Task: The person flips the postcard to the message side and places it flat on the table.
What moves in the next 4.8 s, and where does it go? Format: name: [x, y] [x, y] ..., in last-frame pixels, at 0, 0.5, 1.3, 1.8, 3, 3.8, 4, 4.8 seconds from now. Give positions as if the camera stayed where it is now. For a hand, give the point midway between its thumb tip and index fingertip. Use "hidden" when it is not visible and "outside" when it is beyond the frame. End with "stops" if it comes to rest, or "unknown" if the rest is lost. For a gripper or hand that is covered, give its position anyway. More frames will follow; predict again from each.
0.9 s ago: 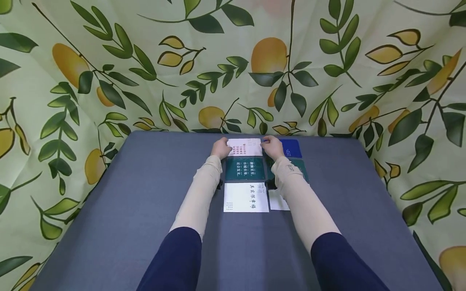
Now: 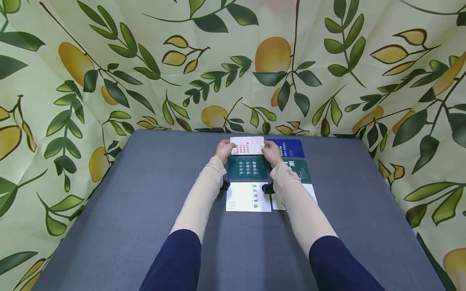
left hand: [235, 143] [235, 136] [235, 134] [235, 140] [234, 152] [258, 143] [268, 142] [270, 145]
right hand: [267, 145] [270, 139] [268, 137] [267, 142] [264, 152] [297, 143] [309, 146] [314, 150]

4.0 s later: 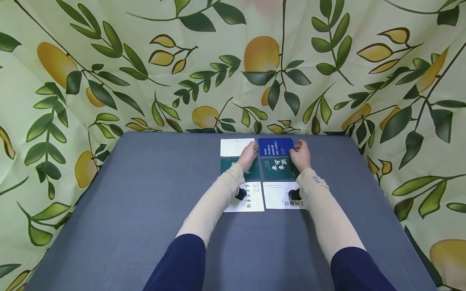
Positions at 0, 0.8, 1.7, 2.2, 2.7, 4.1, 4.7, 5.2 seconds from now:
left hand: [260, 141] [262, 144] [264, 143] [264, 139] [264, 142] [266, 158] [267, 159] [270, 158]

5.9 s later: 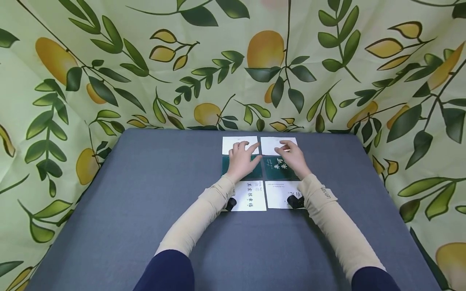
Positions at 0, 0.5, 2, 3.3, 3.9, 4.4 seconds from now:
green postcard with small text: [248, 171] [243, 166] [240, 159] [241, 152] [241, 164] [241, 167]
left hand: [262, 150] [244, 159] [223, 155] [226, 155] [227, 166] [227, 169]
right hand: [281, 145] [262, 161] [262, 156] [263, 157] [261, 164] [260, 167]

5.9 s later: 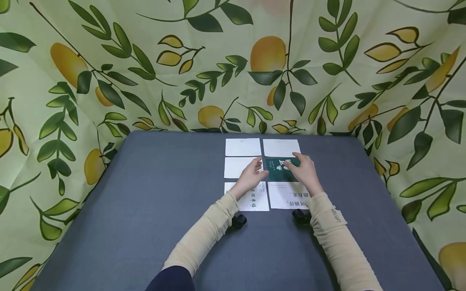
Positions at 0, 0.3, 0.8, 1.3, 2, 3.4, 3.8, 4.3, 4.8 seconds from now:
green postcard with large calligraphy: [284, 169] [286, 169] [287, 168] [289, 166] [291, 161] [295, 160] [289, 165] [288, 168] [287, 168]
left hand: [266, 164] [271, 167] [274, 168] [273, 163] [273, 161] [276, 161] [276, 166] [276, 168] [276, 171]
right hand: [293, 158] [304, 162] [308, 167] [315, 165] [317, 159] [321, 159] [313, 164] [310, 168] [309, 169]

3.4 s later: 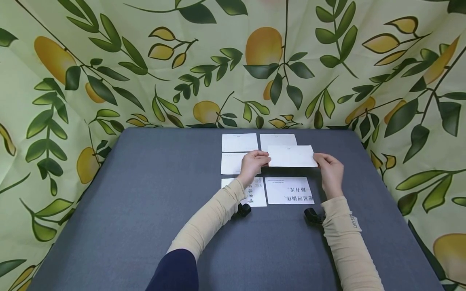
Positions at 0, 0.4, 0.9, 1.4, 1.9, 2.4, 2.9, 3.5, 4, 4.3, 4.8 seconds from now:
green postcard with large calligraphy: [292, 156] [286, 160] [285, 163] stops
white postcard with green calligraphy: [251, 192] [251, 192] [251, 192] [251, 192] [251, 192] [251, 192] [251, 192] [244, 194] [244, 192] [244, 190] [245, 181]
left hand: [273, 157] [273, 161] [273, 163] [273, 167] [271, 167] [274, 158] [248, 167] [230, 191] [227, 191] [224, 191] [225, 183]
right hand: [318, 154] [310, 160] [307, 163] [306, 165] [306, 165] [299, 159] [276, 166] [262, 189] [264, 187] [267, 184] [270, 178]

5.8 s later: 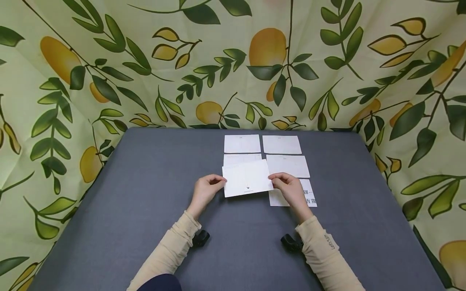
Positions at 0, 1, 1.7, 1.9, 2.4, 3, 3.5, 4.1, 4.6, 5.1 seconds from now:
white postcard with green calligraphy: [248, 178] [245, 193] stops
white postcard with dark printed text: [306, 192] [306, 192] [306, 192] [306, 192] [287, 197] [291, 197] [294, 194] [296, 186] [299, 188] [297, 192]
left hand: [227, 183] [229, 194] [235, 190] [244, 185] [274, 190] [278, 189] [270, 185] [277, 183] [278, 181] [279, 188]
right hand: [273, 179] [265, 195] [266, 194] [277, 189] [310, 190] [314, 193] [322, 191] [325, 184] [328, 183] [320, 191]

